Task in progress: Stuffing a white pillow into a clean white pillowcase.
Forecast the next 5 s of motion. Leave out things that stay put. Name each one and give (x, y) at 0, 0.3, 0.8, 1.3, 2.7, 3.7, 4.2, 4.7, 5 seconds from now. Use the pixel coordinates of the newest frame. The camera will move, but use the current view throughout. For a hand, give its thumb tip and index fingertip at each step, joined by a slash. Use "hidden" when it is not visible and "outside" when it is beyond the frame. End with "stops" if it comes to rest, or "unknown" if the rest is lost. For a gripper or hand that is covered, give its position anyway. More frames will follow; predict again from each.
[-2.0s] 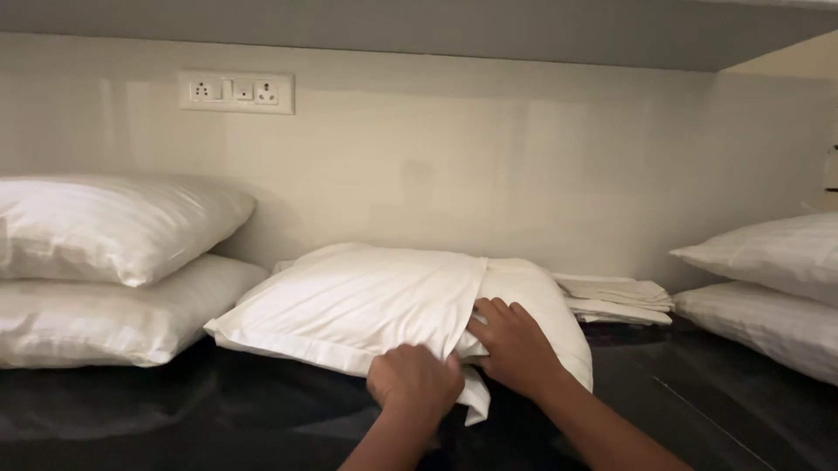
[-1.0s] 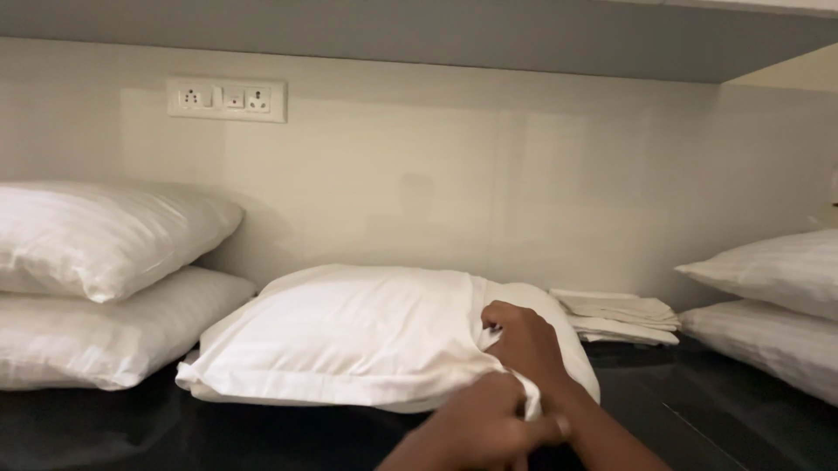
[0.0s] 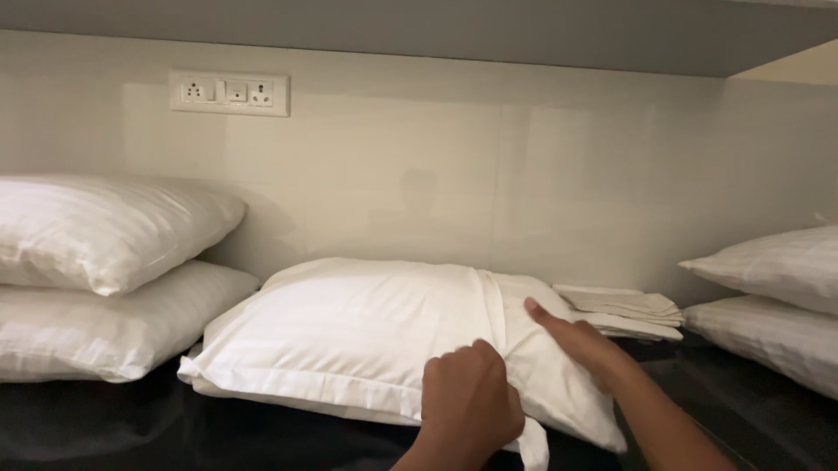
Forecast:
white pillowcase: (356, 335) (340, 324) (336, 343) (388, 337) (378, 340) (377, 347) (343, 322) (349, 321) (335, 331)
white pillow: (543, 360) (550, 342) (541, 364) (597, 302) (567, 351) (574, 370) (540, 321) (526, 294) (524, 300)
left hand: (501, 391)/(484, 378) (487, 337)/(473, 337) (484, 406)/(471, 401) (577, 372)/(562, 367) (183, 332)/(154, 335) (544, 365)/(498, 379) (511, 327)/(461, 338) (548, 337)/(519, 359) (556, 393)/(547, 377)
right hand: (533, 308)/(557, 328) (543, 307)/(529, 335) (537, 313)/(522, 333) (585, 319)/(595, 340) (421, 388)/(432, 308) (586, 329)/(598, 351) (563, 289)/(522, 316) (526, 320)/(505, 327) (536, 329)/(519, 337)

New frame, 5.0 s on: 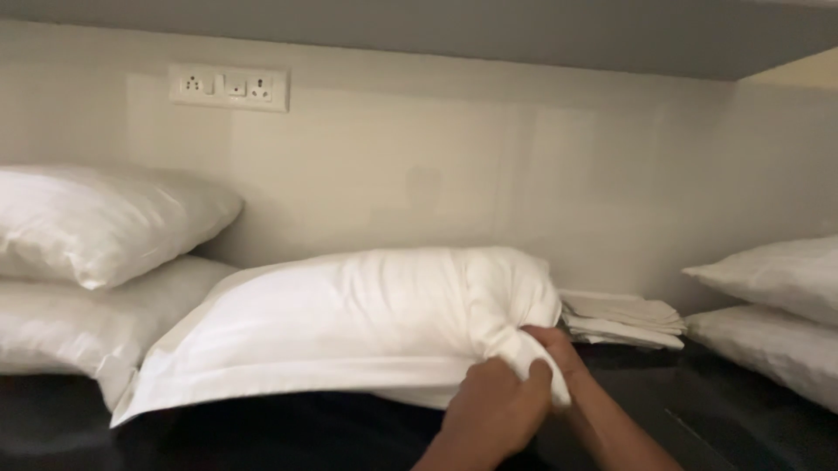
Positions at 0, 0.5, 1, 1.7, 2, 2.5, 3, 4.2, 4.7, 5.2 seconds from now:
white pillowcase: (321, 327) (289, 341) (285, 354) (303, 351) (291, 350) (280, 344) (274, 322) (311, 308) (333, 339) (326, 346)
white pillow: (513, 304) (513, 343) (519, 365) (535, 396) (539, 397) (536, 401) (520, 393) (492, 398) (520, 401) (518, 421)
left hand: (537, 395)/(529, 379) (473, 303)/(438, 277) (467, 340)/(448, 331) (493, 350)/(473, 342) (491, 329)/(486, 314) (504, 314)/(502, 311) (527, 305)/(521, 309) (434, 356)/(418, 343) (463, 354)/(443, 344) (475, 348)/(454, 342)
right hand: (524, 332)/(507, 339) (526, 361)/(513, 365) (543, 312)/(587, 299) (500, 323)/(539, 347) (518, 337)/(520, 347) (532, 354)/(524, 368) (512, 326)/(514, 332) (529, 337)/(534, 332) (521, 315)/(533, 315) (504, 337)/(491, 325)

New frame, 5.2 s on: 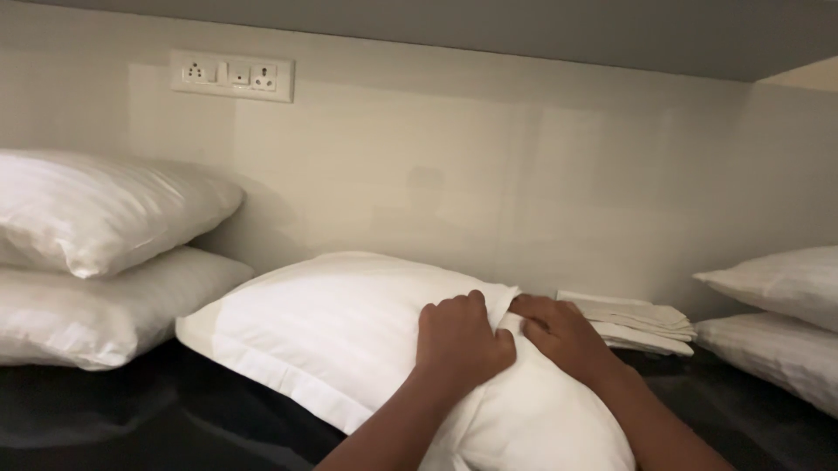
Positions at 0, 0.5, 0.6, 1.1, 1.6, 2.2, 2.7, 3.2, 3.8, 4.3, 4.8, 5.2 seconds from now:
white pillowcase: (351, 330) (348, 317) (349, 318) (343, 309) (367, 298) (369, 320) (350, 322) (341, 319) (351, 319) (367, 315) (365, 320) (363, 321)
white pillow: (537, 408) (543, 395) (546, 382) (525, 337) (539, 349) (558, 362) (550, 376) (539, 355) (533, 302) (554, 303) (562, 401) (568, 386)
left hand: (497, 335)/(476, 330) (481, 335)/(466, 326) (476, 332)/(469, 324) (479, 345)/(452, 356) (527, 374)/(499, 357) (593, 442)/(577, 470) (533, 338)/(489, 327) (511, 361)/(493, 355) (536, 345)/(519, 346) (561, 363)/(535, 369) (542, 373)/(530, 361) (564, 385)/(530, 369)
right hand: (524, 327)/(511, 315) (505, 361)/(499, 321) (516, 405)/(494, 321) (476, 367)/(478, 328) (524, 298)/(514, 289) (536, 307)/(519, 292) (495, 351)/(479, 303) (483, 370)/(469, 322) (494, 357)/(480, 349) (483, 364)/(472, 350) (528, 376)/(507, 334) (527, 293)/(524, 308)

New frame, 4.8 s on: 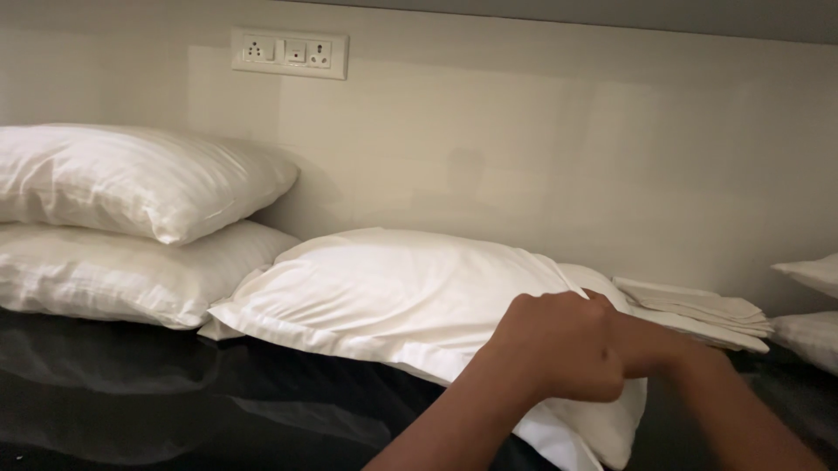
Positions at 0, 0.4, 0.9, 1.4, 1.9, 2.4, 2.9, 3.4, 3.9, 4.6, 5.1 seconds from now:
white pillowcase: (409, 298) (405, 300) (407, 300) (404, 301) (407, 309) (382, 302) (354, 294) (402, 257) (400, 283) (391, 289) (388, 284)
white pillow: (609, 392) (617, 376) (621, 385) (612, 378) (603, 365) (584, 368) (577, 343) (549, 358) (540, 383) (536, 378) (536, 375)
left hand: (591, 361)/(578, 347) (614, 374)/(577, 356) (580, 388)/(567, 381) (626, 374)/(556, 333) (564, 358)/(555, 337) (578, 303)/(550, 271) (548, 250)/(541, 250) (658, 248)/(642, 250) (577, 299)/(574, 282) (521, 314)/(504, 299) (513, 313)/(491, 312)
right hand: (572, 365)/(551, 322) (575, 278)/(571, 294) (598, 295)/(603, 312) (602, 305)/(605, 319) (608, 288)/(595, 304) (614, 286)/(593, 296) (613, 276)/(588, 284) (595, 276)/(572, 283) (580, 292)/(563, 297) (540, 303)/(544, 286) (530, 340)/(519, 300)

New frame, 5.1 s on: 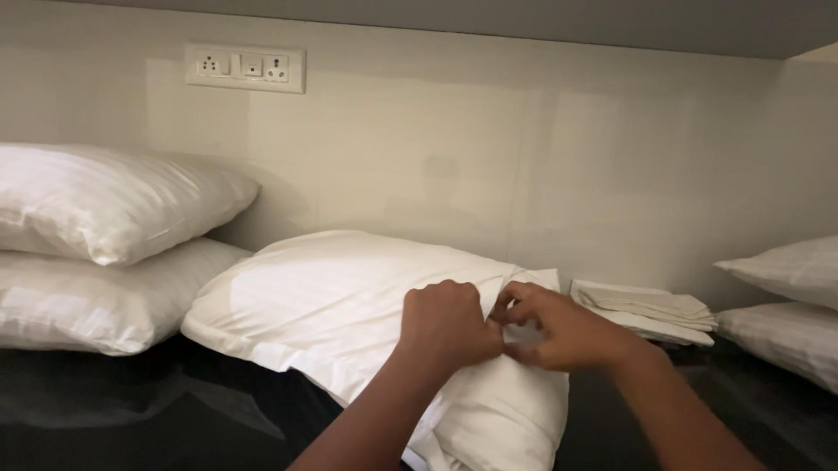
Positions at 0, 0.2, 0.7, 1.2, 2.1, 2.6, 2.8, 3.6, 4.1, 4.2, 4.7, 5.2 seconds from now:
white pillowcase: (356, 304) (350, 299) (342, 296) (361, 301) (337, 311) (329, 305) (323, 308) (350, 292) (348, 297) (342, 298) (346, 303) (366, 308)
white pillow: (511, 392) (507, 374) (518, 349) (514, 336) (515, 309) (518, 311) (514, 309) (531, 278) (534, 305) (522, 357) (528, 360) (539, 352)
left hand: (486, 329)/(464, 328) (458, 334)/(443, 329) (460, 323)/(437, 321) (434, 380)/(419, 389) (523, 411)/(486, 426) (472, 307)/(463, 296) (464, 297)/(446, 282) (561, 327)/(535, 332) (498, 269)/(479, 279) (455, 268)/(445, 267) (463, 286)/(455, 282) (561, 368)/(503, 355)
right hand: (504, 356)/(492, 314) (489, 414)/(485, 314) (455, 392)/(452, 331) (495, 323)/(477, 293) (449, 336)/(439, 309) (441, 349)/(434, 312) (452, 352)/(432, 309) (464, 346)/(450, 301) (483, 330)/(468, 290) (500, 327)/(484, 291) (515, 277)/(522, 299) (539, 318)/(549, 340)

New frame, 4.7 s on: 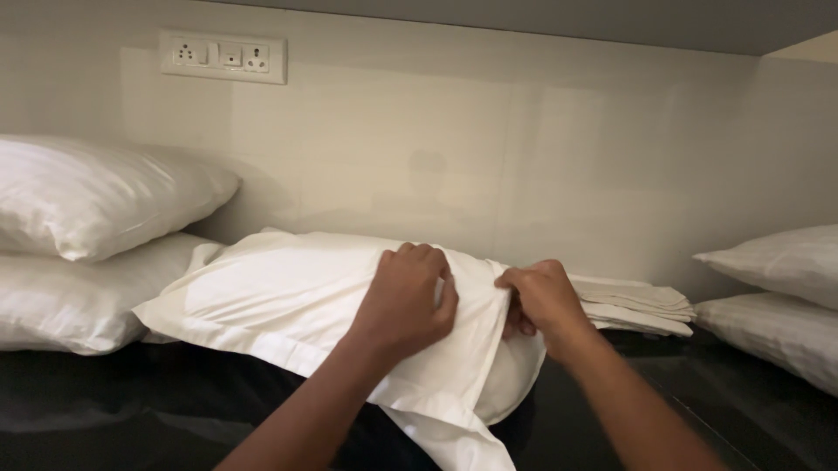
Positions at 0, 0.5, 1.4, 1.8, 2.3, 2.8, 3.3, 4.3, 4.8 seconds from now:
white pillowcase: (327, 304) (348, 308) (355, 312) (335, 320) (331, 322) (304, 307) (281, 307) (365, 273) (359, 304)
white pillow: (513, 360) (525, 351) (530, 308) (524, 340) (522, 349) (519, 340) (512, 333) (487, 400) (517, 384)
left hand: (447, 285)/(440, 281) (546, 368)/(488, 355) (558, 406)/(535, 405) (508, 325)/(484, 300) (501, 283)/(482, 279) (497, 250)/(496, 256) (512, 228)/(509, 235) (613, 295)/(606, 294) (489, 342)/(459, 330)
right hand: (501, 275)/(508, 297) (525, 316)/(535, 339) (543, 283)/(529, 322) (538, 268)/(517, 281) (539, 272)/(517, 279) (542, 266)/(520, 270) (540, 265)/(517, 267) (518, 303)/(524, 282) (550, 304)/(562, 315)

